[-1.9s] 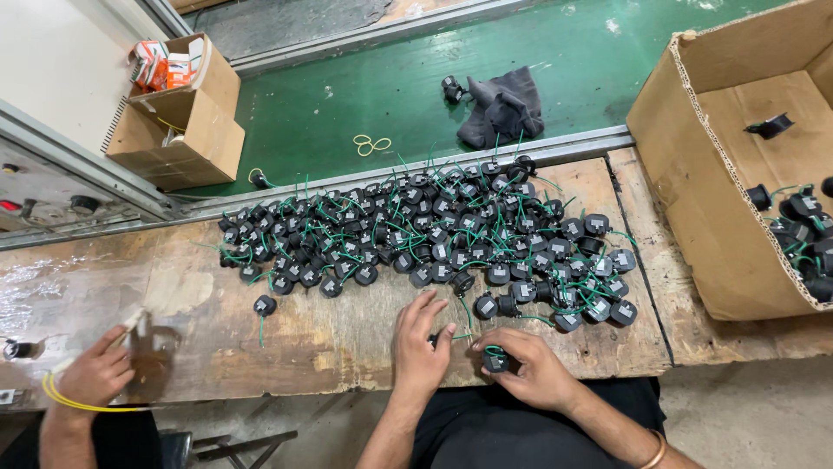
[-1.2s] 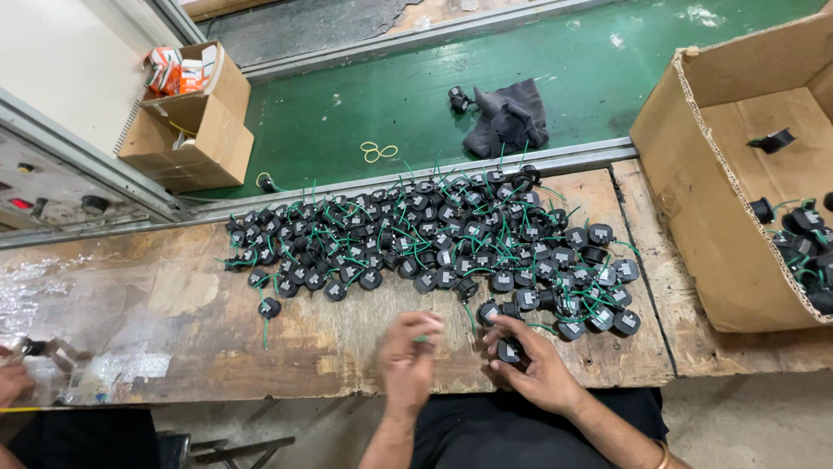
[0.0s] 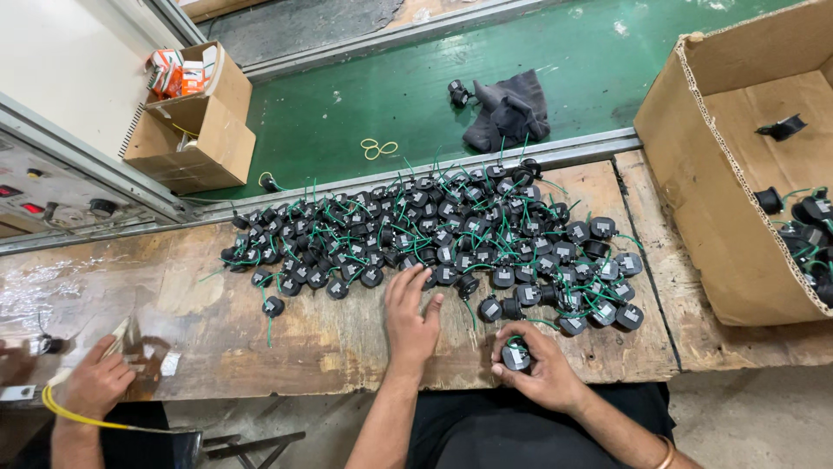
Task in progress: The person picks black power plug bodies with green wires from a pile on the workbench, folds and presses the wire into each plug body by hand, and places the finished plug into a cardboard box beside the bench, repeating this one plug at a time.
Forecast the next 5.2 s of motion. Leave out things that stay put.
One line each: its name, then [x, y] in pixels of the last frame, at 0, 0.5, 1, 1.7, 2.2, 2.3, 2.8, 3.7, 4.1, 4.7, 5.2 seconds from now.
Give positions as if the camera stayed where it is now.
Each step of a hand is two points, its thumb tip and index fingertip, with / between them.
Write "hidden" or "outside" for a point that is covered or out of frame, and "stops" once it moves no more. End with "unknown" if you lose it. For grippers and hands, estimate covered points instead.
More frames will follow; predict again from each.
black plug with green wire: [426, 279] [416, 315] [412, 326] [455, 348] [494, 368] [493, 365] [493, 367] [513, 355] [539, 341] [546, 356] [536, 370]
black plug with green wire: [371, 276] [371, 276] [371, 276] [371, 276] [371, 276] [371, 276] [371, 276] [371, 276] [371, 276] [416, 299] [506, 362]
left hand: [442, 297]/[430, 277] [426, 312]/[413, 298] [434, 317]/[428, 307] [464, 343]/[453, 335] [482, 351]/[475, 347] [479, 354]/[474, 347] [492, 355]/[473, 349] [454, 319]/[448, 316] [390, 280]/[360, 265] [416, 303]/[413, 291] [508, 344]/[509, 335]
right hand: [494, 369]/[497, 339] [490, 368]/[484, 346] [494, 363]/[483, 347] [491, 371]/[486, 340] [499, 384]/[492, 353] [501, 381]/[494, 350] [501, 379]/[493, 350] [508, 376]/[500, 345] [533, 363]/[530, 333] [507, 362]/[508, 340] [505, 384]/[503, 347]

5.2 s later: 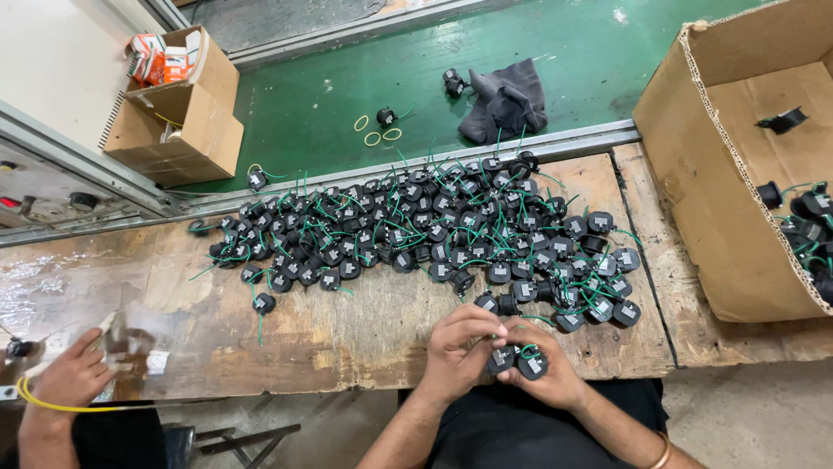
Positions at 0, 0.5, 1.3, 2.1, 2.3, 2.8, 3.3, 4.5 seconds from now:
black plug with green wire: [531, 365] [526, 370] [516, 383] [548, 337] [544, 337] [555, 339] [555, 332] [546, 344]
black plug with green wire: [501, 358] [496, 361] [484, 370] [527, 318] [524, 322] [534, 327] [536, 322] [524, 331]
black plug with green wire: [385, 117] [385, 117] hidden [502, 343] [499, 338] [515, 355] [516, 351] [495, 357]
left hand: [503, 339]/[505, 331] [501, 347]/[487, 337] [391, 105]/[397, 98] [484, 342]/[489, 333] [490, 330]/[490, 318] [487, 355]/[496, 340] [487, 353]/[488, 344] [498, 343]/[485, 337]
right hand: [500, 378]/[497, 342] [493, 376]/[495, 344] [489, 387]/[484, 358] [524, 344]/[513, 313] [517, 346]/[507, 317] [528, 343]/[518, 320] [531, 338]/[519, 313] [511, 351]/[508, 327]

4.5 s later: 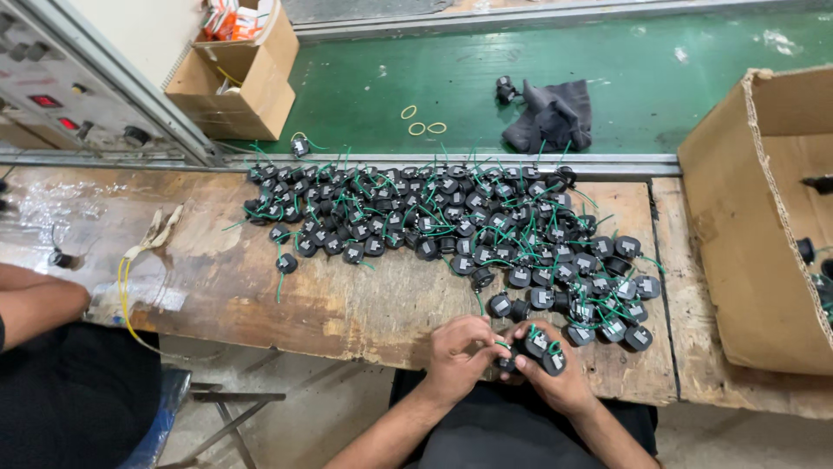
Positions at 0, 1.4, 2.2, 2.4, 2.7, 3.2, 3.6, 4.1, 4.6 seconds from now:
black plug with green wire: [535, 343] [544, 340] [560, 336] [559, 334] [559, 334] [559, 331] [562, 334] [548, 345] [547, 344]
black plug with green wire: [504, 361] [521, 354] [536, 349] [534, 349] [535, 347] hidden hidden hidden hidden
black plug with green wire: [427, 249] [427, 249] [409, 251] [408, 252] [415, 273] [526, 351] [521, 349] [509, 353] [507, 358]
left hand: [508, 348]/[497, 340] [518, 341]/[509, 334] [409, 262]/[401, 239] [407, 268]/[406, 252] [411, 274]/[413, 265] [519, 327]/[525, 321] [511, 355]/[514, 341] [507, 341]/[495, 341] [479, 323]/[473, 313]
right hand: [517, 360]/[518, 337] [530, 359]/[532, 332] [555, 352]/[547, 323] [554, 351]/[545, 322] [554, 350]/[546, 321] [536, 363]/[541, 320] [527, 365]/[544, 323] [509, 370]/[533, 332] [511, 374]/[532, 335]

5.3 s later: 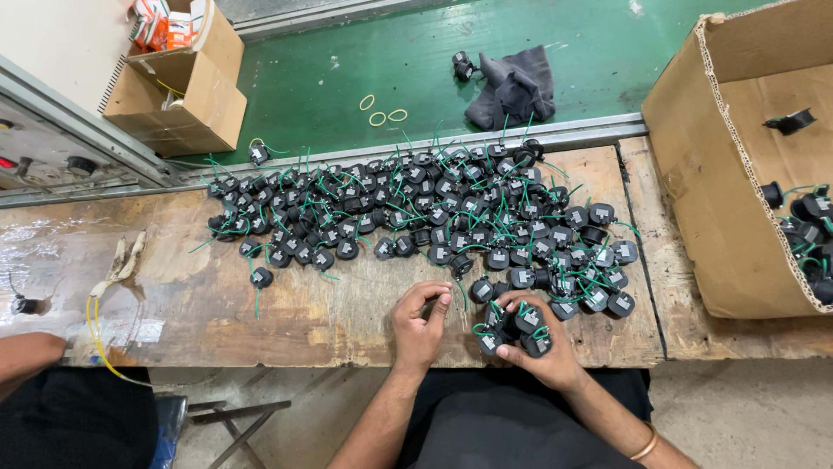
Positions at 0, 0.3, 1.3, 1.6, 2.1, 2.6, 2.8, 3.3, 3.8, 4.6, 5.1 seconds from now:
black plug with green wire: [384, 248] [384, 248] [387, 277] [507, 303] [515, 310] [513, 314] [514, 315] [529, 322] hidden hidden hidden
black plug with green wire: [405, 245] [405, 245] [405, 245] [405, 245] [405, 245] [405, 245] [405, 245] [405, 245] [405, 245] [390, 290] [425, 311]
left hand: [449, 295]/[446, 290] [449, 295]/[446, 291] [389, 274]/[385, 263] [496, 313]/[499, 302] [499, 334]/[492, 328] [496, 329]/[492, 325] [493, 330]/[496, 321] [423, 299]/[417, 283] [428, 284]/[402, 250] [424, 280]/[415, 261] [413, 283]/[416, 278]
right hand: [498, 353]/[510, 313] [500, 352]/[511, 312] [516, 342]/[509, 288] [510, 347]/[506, 284] [493, 346]/[511, 286] [490, 353]/[510, 292] [489, 352]/[511, 295] [499, 354]/[518, 302] [772, 306]/[806, 271] [761, 231]/[771, 219] [475, 352]/[464, 323]

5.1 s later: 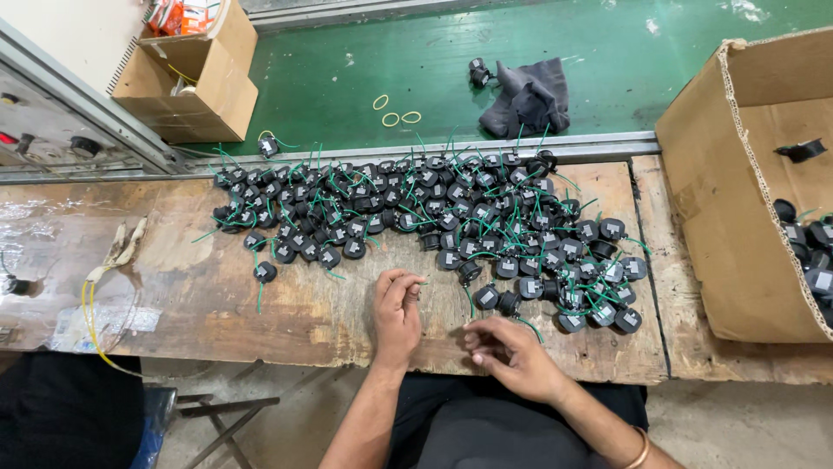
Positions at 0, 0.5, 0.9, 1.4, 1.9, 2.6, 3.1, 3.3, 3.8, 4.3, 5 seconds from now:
black plug with green wire: [451, 313] [490, 343] [489, 345] [486, 361] [494, 347] hidden hidden hidden hidden hidden hidden
black plug with green wire: [449, 259] [449, 259] [449, 259] [424, 281] [402, 300] [495, 343] [507, 348] [503, 347] hidden hidden hidden
black plug with green wire: [470, 271] [470, 271] [470, 271] [470, 271] [470, 271] [470, 271] [464, 275] [445, 263] [490, 349] [506, 343] hidden
black plug with green wire: [485, 297] [485, 297] [485, 297] [485, 297] [485, 297] [485, 297] [485, 297] [485, 297] [485, 297] [485, 297] [432, 296]
left hand: [417, 286]/[420, 281] [488, 318]/[490, 315] [493, 337]/[480, 330] [462, 287]/[461, 251] [422, 298]/[410, 280] [483, 351]/[478, 341] [458, 317]/[475, 300] [435, 295]/[455, 277] [477, 329]/[482, 322] [488, 345]/[479, 334] [491, 322]/[506, 301]
right hand: [475, 359]/[466, 329] [480, 359]/[474, 335] [483, 355]/[480, 329] [479, 368]/[468, 344] [479, 357]/[471, 324] [487, 360]/[485, 326] [483, 353]/[488, 337] [484, 355]/[483, 329] [473, 374]/[480, 335] [488, 353]/[494, 327] [479, 396]/[498, 378]

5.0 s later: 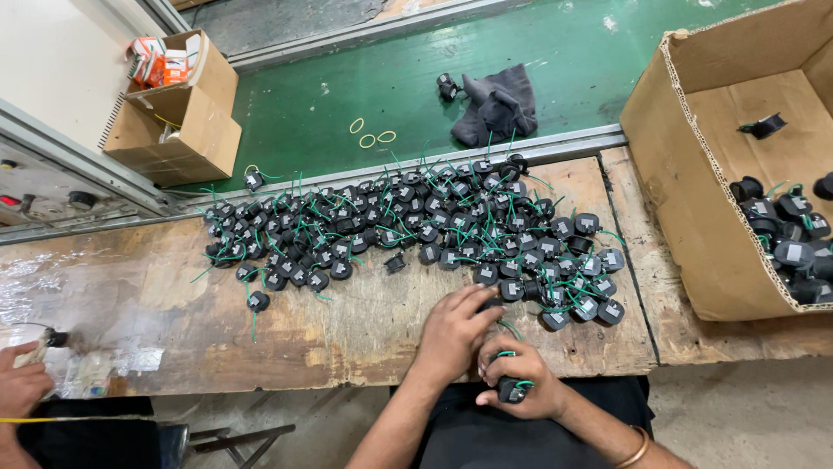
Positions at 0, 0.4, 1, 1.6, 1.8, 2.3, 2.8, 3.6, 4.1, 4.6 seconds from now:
black plug with green wire: [422, 307] [399, 309] [446, 337] [488, 358] [489, 346] [485, 342] [507, 324] [501, 330] hidden hidden
black plug with green wire: [491, 305] [412, 286] [407, 279] [407, 279] [407, 279] [407, 279] [414, 293] [426, 316] [495, 341] [492, 361]
left hand: [484, 327]/[496, 305] [414, 312]/[399, 283] [442, 326]/[450, 324] [483, 352]/[488, 345] [486, 359]/[478, 344] [481, 327]/[474, 316] [435, 278]/[432, 268] [423, 300]/[428, 298] [485, 340]/[486, 332] [493, 352]/[472, 344]
right hand: [478, 402]/[495, 383] [477, 394]/[493, 377] [491, 367]/[485, 313] [479, 373]/[482, 344] [480, 363]/[483, 333] [474, 350]/[474, 321] [521, 312]/[501, 281] [520, 327]/[506, 295] [514, 348]/[508, 314] [498, 370]/[498, 334]

